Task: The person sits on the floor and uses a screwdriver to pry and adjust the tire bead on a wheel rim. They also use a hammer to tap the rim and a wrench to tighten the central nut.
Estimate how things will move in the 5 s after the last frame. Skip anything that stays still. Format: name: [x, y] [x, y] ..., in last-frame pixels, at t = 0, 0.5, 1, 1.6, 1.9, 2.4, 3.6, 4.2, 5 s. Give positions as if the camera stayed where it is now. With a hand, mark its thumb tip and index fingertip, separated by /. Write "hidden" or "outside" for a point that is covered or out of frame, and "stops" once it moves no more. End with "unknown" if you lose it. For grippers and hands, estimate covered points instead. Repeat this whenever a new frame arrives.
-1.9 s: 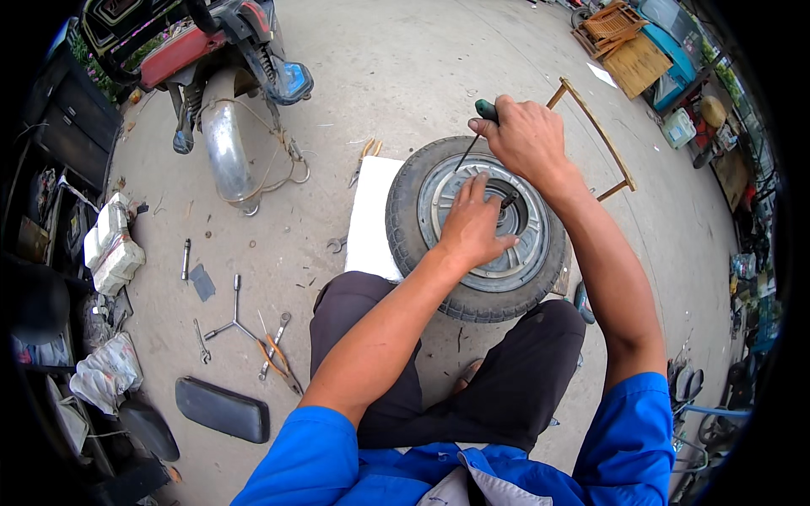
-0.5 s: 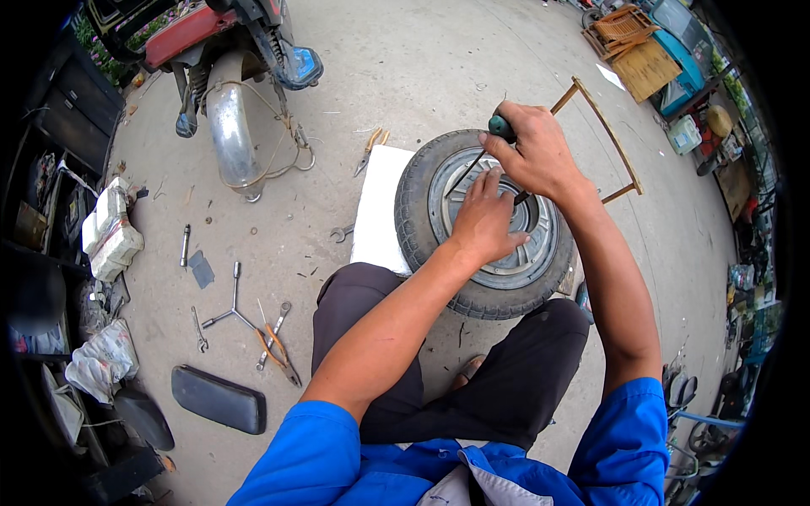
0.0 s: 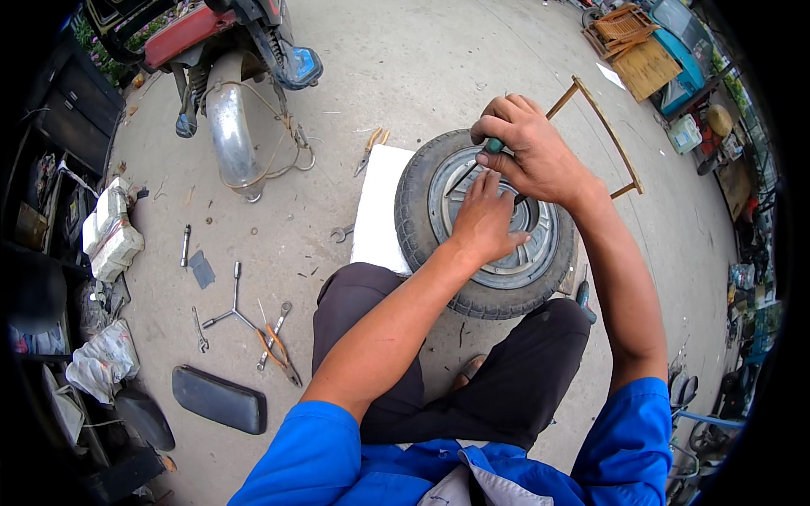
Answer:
green and black T-handle hex key: [494, 144] [478, 151] [487, 130] [490, 142] [489, 147] [484, 134] [606, 156] [524, 190] [499, 202]
left hand: [521, 236]/[510, 181] [525, 238]/[511, 189] [521, 235]/[505, 194] [521, 234]/[508, 185] [520, 236]/[511, 180] [525, 235]/[508, 195] [453, 157]/[449, 153] [477, 172]/[463, 165] [478, 176]/[463, 170]
right hand: [480, 149]/[488, 132] [485, 118]/[471, 137] [487, 122]/[495, 116] [460, 166]/[471, 112] [456, 153]/[487, 132] [459, 144]/[493, 139] [579, 160]/[593, 170] [510, 206]/[533, 202] [493, 208]/[507, 188]

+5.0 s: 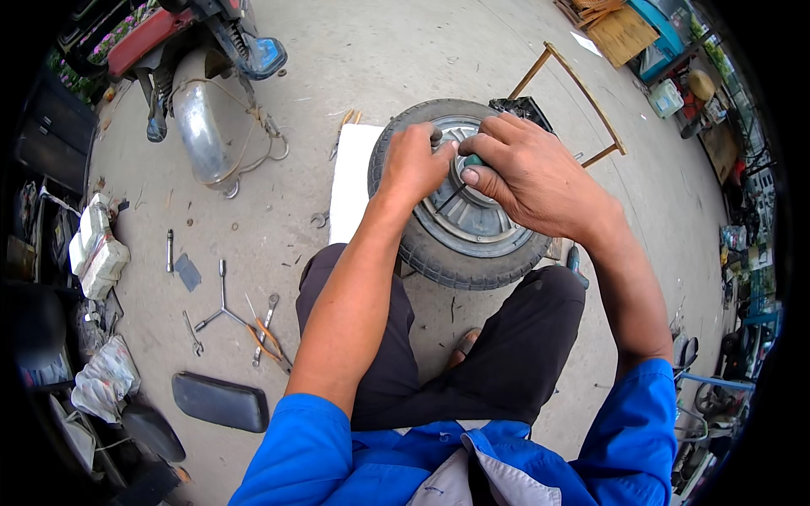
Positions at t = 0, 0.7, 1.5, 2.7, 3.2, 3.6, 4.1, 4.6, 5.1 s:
green and black T-handle hex key: [472, 166] [478, 146] [478, 147] [458, 150] [460, 139] [467, 157] [477, 157] [480, 160] [513, 147]
left hand: [452, 145]/[437, 141] [447, 150]/[439, 141] [453, 147]/[437, 145] [441, 151]/[434, 151] [445, 152]/[437, 147] [455, 159]/[444, 156] [444, 157]/[441, 154] [440, 156]/[434, 152] [452, 152]/[437, 151]
right hand: [467, 172]/[481, 152] [477, 163]/[501, 167] [486, 159]/[500, 137] [455, 153]/[506, 157] [458, 159]/[466, 153] [452, 160]/[441, 173] [455, 124]/[454, 140] [460, 118]/[458, 133] [500, 96]/[496, 112]

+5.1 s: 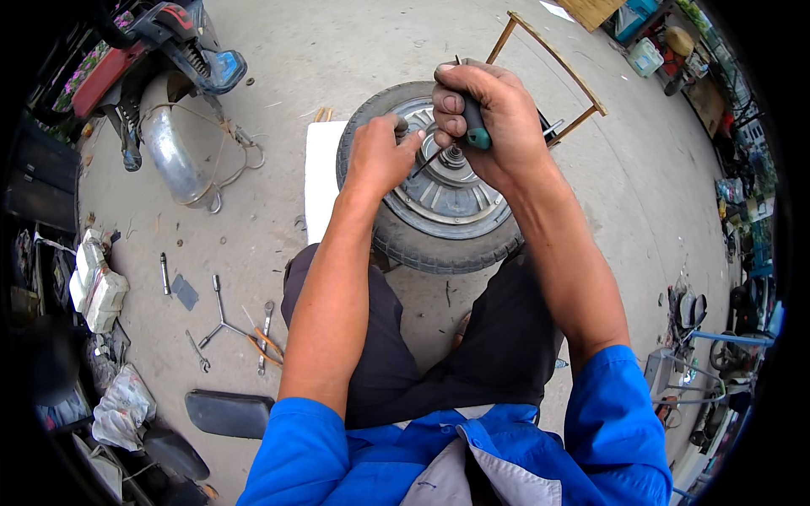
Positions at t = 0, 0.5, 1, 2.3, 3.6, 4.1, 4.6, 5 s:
green and black T-handle hex key: [472, 121] [575, 128] [562, 125] [562, 115] hidden [581, 122] [564, 119] [564, 113]
silver adjustable wrench: [197, 352] [197, 352] [197, 352] [197, 352] [195, 347] [198, 356] [209, 349] [201, 276]
left hand: [421, 136]/[406, 136] [418, 134]/[403, 130] [417, 136]/[403, 132] [423, 137]/[406, 132] [207, 364]/[199, 364] [209, 365]/[204, 368] [213, 347]/[215, 350] [210, 276]/[211, 276]
right hand: [450, 70]/[448, 88] [564, 74]/[555, 87] [556, 84]/[550, 94] [560, 78]/[544, 65] unknown

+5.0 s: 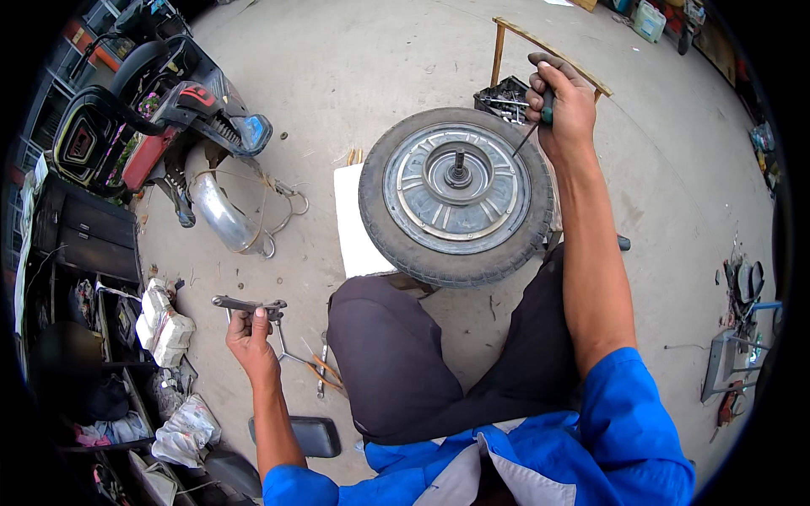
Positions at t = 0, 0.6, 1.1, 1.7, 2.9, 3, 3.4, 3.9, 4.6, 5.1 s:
green and black T-handle hex key: [547, 108] [507, 237] [515, 221] [505, 226] [377, 195] stops
silver adjustable wrench: [249, 306] [544, 211] [566, 211] [557, 176] [482, 165] stops
left hand: [260, 307]/[261, 308] [450, 207]/[449, 189] [465, 220]/[445, 185] [481, 225]/[498, 246] [363, 180]/[397, 201] stops
right hand: [541, 67]/[528, 60] [472, 193]/[466, 213] [488, 178]/[472, 190] [578, 136]/[551, 150] [471, 156]/[485, 170] [467, 151]/[480, 167] [470, 157]/[480, 170] stops

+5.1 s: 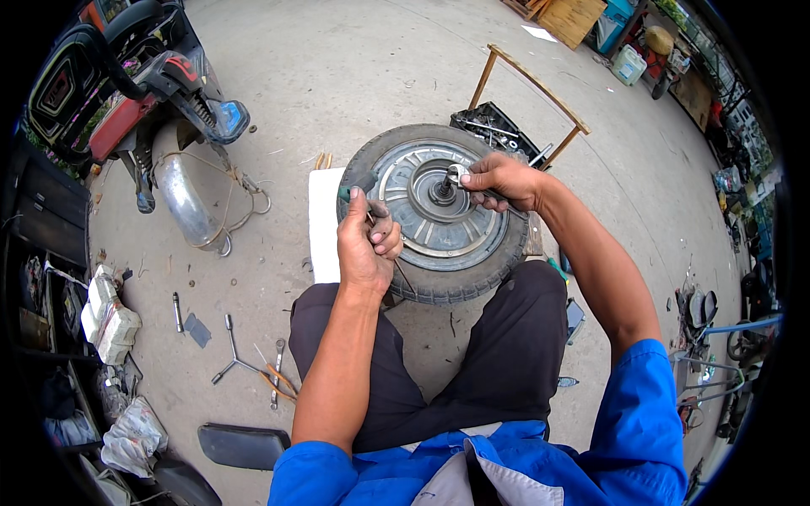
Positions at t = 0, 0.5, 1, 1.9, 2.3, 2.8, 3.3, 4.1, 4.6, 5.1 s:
green and black T-handle hex key: [361, 207] [362, 207] [375, 200] stops
silver adjustable wrench: [485, 190] [485, 190] [485, 190] [481, 207] [488, 197] [485, 201] [472, 210] [482, 201] [466, 213] [490, 190]
right hand: [459, 180]/[467, 194] [464, 178]/[464, 188] [464, 178]/[469, 189] [460, 183]/[458, 195] [462, 180]/[466, 196] [460, 180]/[462, 190] [454, 183]/[451, 194] [459, 179]/[461, 192] [451, 183]/[447, 192] [464, 179]/[471, 192]

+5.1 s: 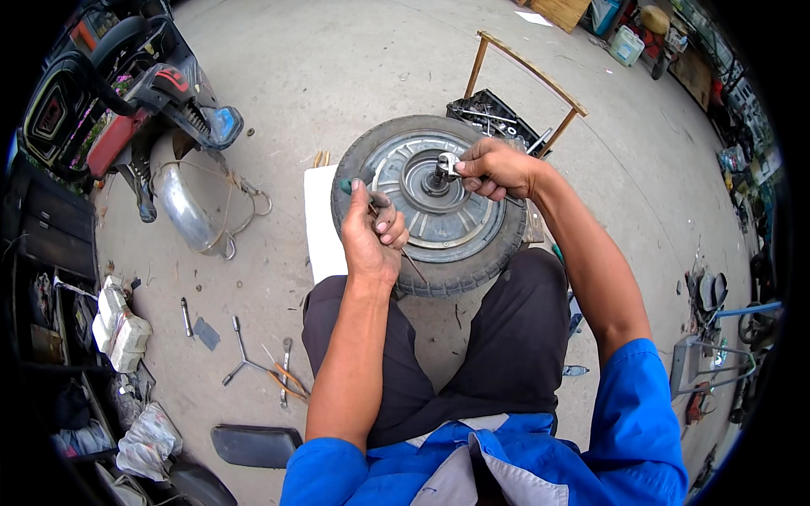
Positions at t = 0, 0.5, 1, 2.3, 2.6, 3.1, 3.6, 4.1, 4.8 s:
green and black T-handle hex key: [366, 197] [360, 194] [315, 181] [335, 155] [338, 156] [342, 155] stops
silver adjustable wrench: [478, 177] [573, 199] [573, 368] [575, 415] stops
ball-peen hammer: hidden hidden [540, 433] [586, 331] [551, 193] [489, 166] [491, 181] [500, 160] [495, 176]
left hand: [351, 181]/[383, 202] [340, 179]/[378, 200] [305, 164]/[331, 175] [347, 161]/[323, 165] [350, 163]/[325, 164] stops
right hand: [456, 168]/[464, 181] [555, 177]/[554, 194] [550, 372]/[558, 378] [577, 326]/[578, 333] [543, 189]/[547, 213] [473, 160]/[484, 187] [471, 162]/[491, 192] [481, 143]/[496, 178] [470, 160]/[490, 187]

